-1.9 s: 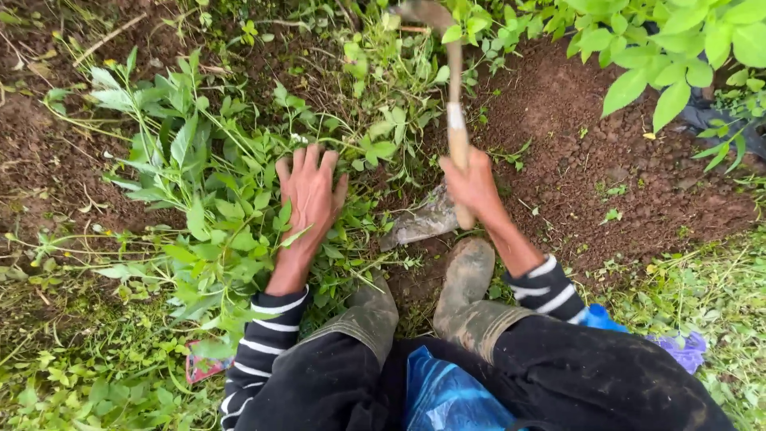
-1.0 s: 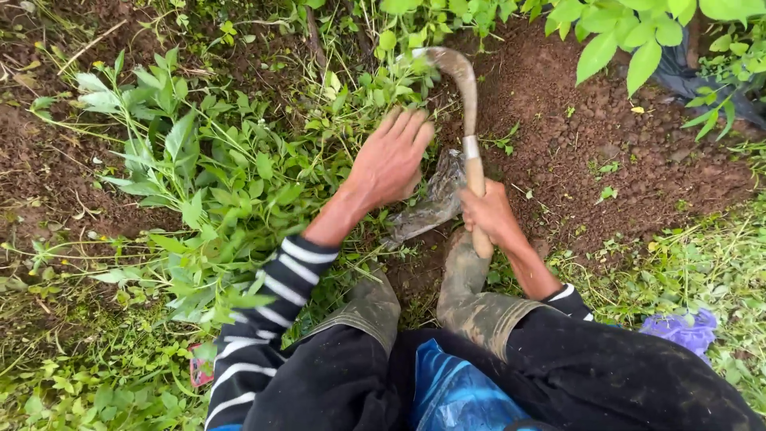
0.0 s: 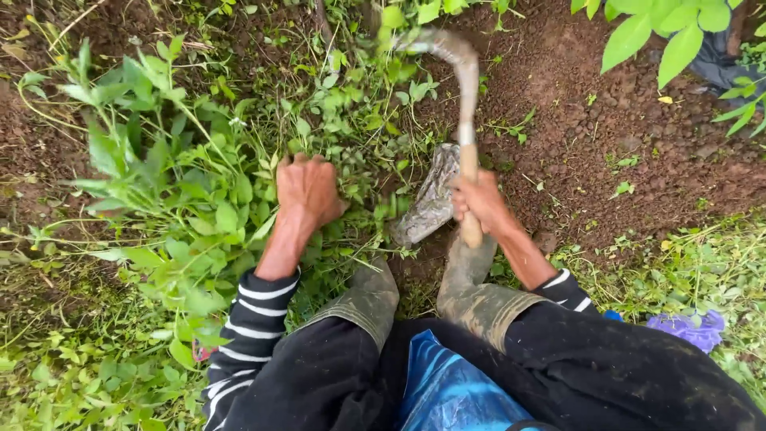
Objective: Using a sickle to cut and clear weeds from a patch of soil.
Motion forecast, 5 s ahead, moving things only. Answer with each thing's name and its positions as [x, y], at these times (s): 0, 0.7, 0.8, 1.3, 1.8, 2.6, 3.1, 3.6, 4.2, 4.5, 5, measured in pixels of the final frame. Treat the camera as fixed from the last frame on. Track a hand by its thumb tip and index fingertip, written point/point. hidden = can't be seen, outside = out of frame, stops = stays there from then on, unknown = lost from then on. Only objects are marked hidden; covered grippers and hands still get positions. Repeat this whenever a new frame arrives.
sickle with wooden handle: [467, 132] [422, 158] [414, 114] [400, 198] [497, 177] [436, 229] [447, 218] [451, 177] [403, 193] [397, 189] [465, 157]
large bundle of leafy weeds: [191, 192] [149, 185] [141, 179] [134, 207] [191, 182] [194, 221] [202, 213] [188, 223] [174, 224] [175, 222] [183, 219]
left hand: [337, 195]/[319, 192] [333, 186]/[302, 204] [328, 182]/[300, 195] [334, 193]/[302, 137] [359, 194]/[339, 175] [366, 230]/[346, 194] [363, 226]/[349, 192] [359, 216]/[326, 208] [354, 215]/[316, 198] stops
right hand: [449, 182]/[454, 191] [433, 195]/[439, 198] [411, 170]/[418, 177] [411, 252]/[416, 250] [464, 223]/[470, 220] [432, 276]/[434, 272] [436, 267]/[439, 263] [442, 206]/[424, 227] [413, 213]/[401, 236] [412, 209]/[404, 232] [444, 178]/[425, 196]

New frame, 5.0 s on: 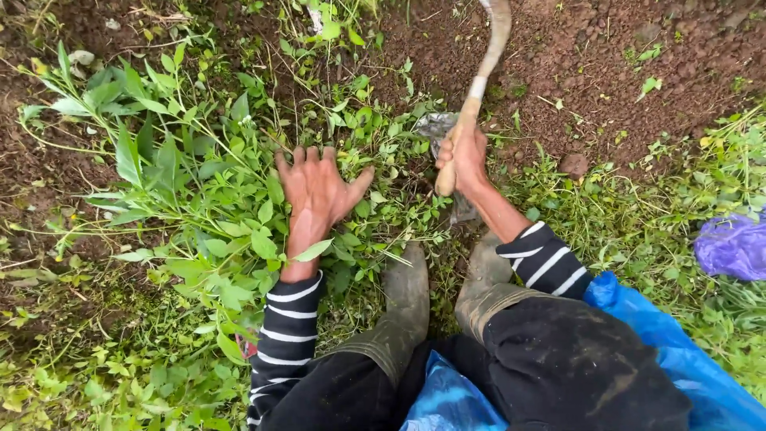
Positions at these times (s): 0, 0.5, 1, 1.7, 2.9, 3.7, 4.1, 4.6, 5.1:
sickle with wooden handle: [478, 86] [437, 95] [423, 108] [406, 127] [412, 177] [417, 151] [409, 143] [414, 183] [363, 70]
large bundle of leafy weeds: [203, 192] [203, 196] [201, 202] [220, 205] [221, 209] [218, 212] [218, 209] [211, 209] [209, 208]
left hand: [381, 170]/[332, 165] [373, 171]/[330, 170] [376, 168]/[330, 164] [373, 173]/[329, 166] [378, 181]/[333, 173] stops
right hand: [460, 115]/[443, 141] [444, 117]/[430, 144] [435, 122]/[424, 154] [419, 138]/[412, 167] [429, 187]/[430, 217] [435, 170]/[432, 195] [421, 167]/[422, 194] [433, 209]/[440, 225] [375, 122]/[384, 125]

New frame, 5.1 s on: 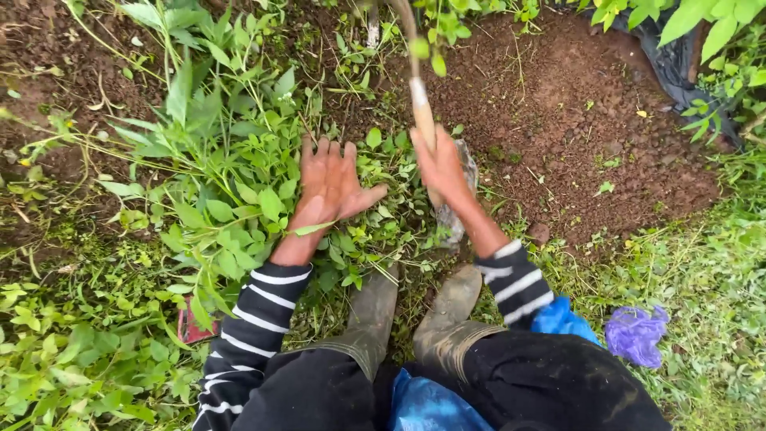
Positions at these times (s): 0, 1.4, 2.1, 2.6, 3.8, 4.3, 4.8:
sickle with wooden handle: [418, 89] [420, 71] [410, 128] [416, 174] [448, 183] [426, 154] [416, 142]
left hand: [397, 186]/[350, 162] [378, 184]/[347, 139] [376, 184]/[346, 140] [376, 183]/[344, 136] [378, 185]/[345, 145] stops
right hand: [413, 136]/[415, 142] [421, 110]/[405, 138] [419, 150]/[412, 182] [431, 191]/[428, 216] [456, 208]/[450, 234] [432, 176]/[433, 208] [427, 172]/[422, 196]

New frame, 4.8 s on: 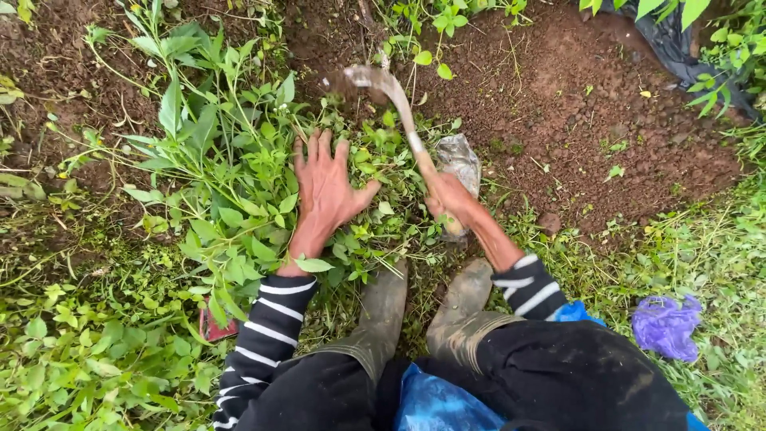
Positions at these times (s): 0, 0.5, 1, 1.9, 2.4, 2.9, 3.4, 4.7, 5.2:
sickle with wooden handle: [414, 141] [460, 92] [438, 170] [439, 174] [488, 181] [517, 171] [551, 174] [521, 162] [587, 129]
large bundle of leafy weeds: [225, 168] [227, 162] [230, 163] [231, 157] [244, 137] stops
muddy clear plastic bag: [458, 168] [458, 168] [458, 168] [458, 168] [458, 168] [458, 168] [458, 168] [445, 178] [465, 174]
brown wooden stick: [370, 22] [370, 22] [370, 22] [370, 22] [370, 22] [435, 75] [447, 165] [474, 162] [474, 162]
left hand: [379, 181]/[348, 146] [380, 183]/[350, 149] [380, 180]/[348, 134] [393, 150]/[344, 108] [408, 111]/[345, 72] [401, 131]/[392, 124] [395, 175]/[395, 165] [407, 142]/[405, 133] [442, 156]/[447, 153]
right hand: [426, 169]/[424, 194] [449, 135]/[444, 150] [442, 216]/[442, 217] [442, 224]/[442, 223] [467, 232]/[471, 231] [488, 224]/[493, 222] [508, 219]/[515, 224] [491, 217]/[495, 217] [544, 182]/[546, 188]

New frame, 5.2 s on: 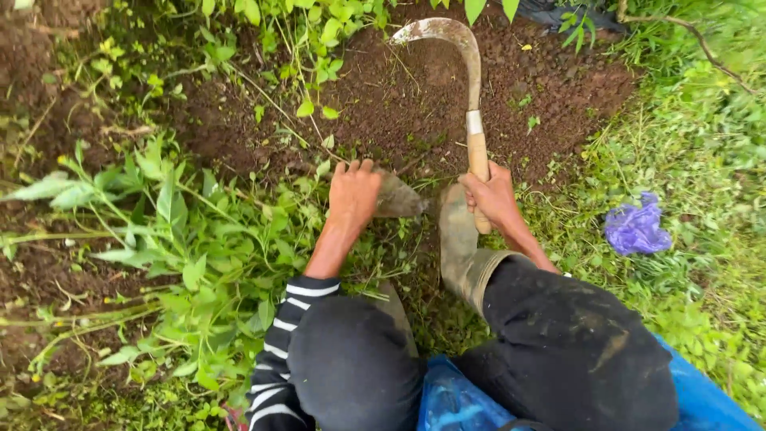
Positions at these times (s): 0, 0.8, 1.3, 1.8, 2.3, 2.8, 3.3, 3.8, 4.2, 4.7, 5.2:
sickle with wooden handle: [474, 120] [443, 92] [478, 74] [454, 18] [454, 8] [452, 13] [442, 1] [454, 33] [454, 39] [456, 45] [466, 81]
muddy clear plastic bag: [395, 198] [389, 167] stops
handful of weeds with yellow leaves: hidden [338, 52] [338, 56] [330, 54] [334, 56] [333, 57] [332, 63] [337, 77] [344, 85] [349, 98] [314, 122]
left hand: [370, 187]/[373, 182] [423, 97]/[436, 74] [359, 56]/[356, 53] [350, 50]/[348, 48] [352, 52]/[353, 48] [352, 56]/[352, 49] [352, 58]/[348, 51] [361, 71]/[358, 56] [370, 79]/[369, 69] [374, 93]/[375, 89] [335, 111]/[335, 103]
right hand: [462, 178]/[466, 182] [437, 107]/[443, 104] [462, 106]/[462, 120] [452, 55]/[446, 74] [455, 44]/[446, 64] [451, 49]/[448, 70] [442, 32]/[439, 53] [451, 59]/[452, 82] [453, 65]/[452, 88] [457, 80]/[454, 101] [466, 110]/[462, 128]

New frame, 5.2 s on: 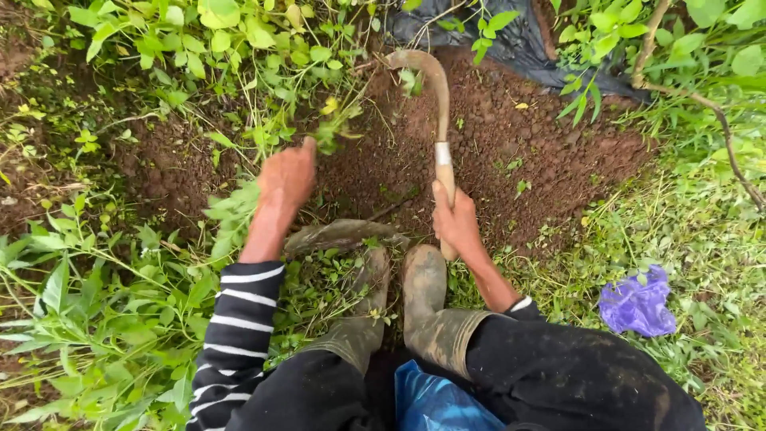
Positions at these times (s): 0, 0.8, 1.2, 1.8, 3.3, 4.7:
sickle with wooden handle: [443, 152] [455, 143] [445, 158] [467, 154] [413, 122] [416, 55]
handful of weeds with yellow leaves: [275, 174] [281, 179] [278, 186] [357, 106] [296, 168] [307, 149]
left hand: [300, 163]/[305, 151] [302, 184]/[320, 180] [301, 185]/[310, 166] [378, 101]/[400, 54] [316, 175]/[316, 160] [328, 135]/[334, 124]
right hand: [437, 185]/[433, 202] [442, 178]/[430, 198] [440, 193]/[430, 213] [454, 192]/[453, 201] [414, 160]/[408, 182] [403, 109]/[402, 121]

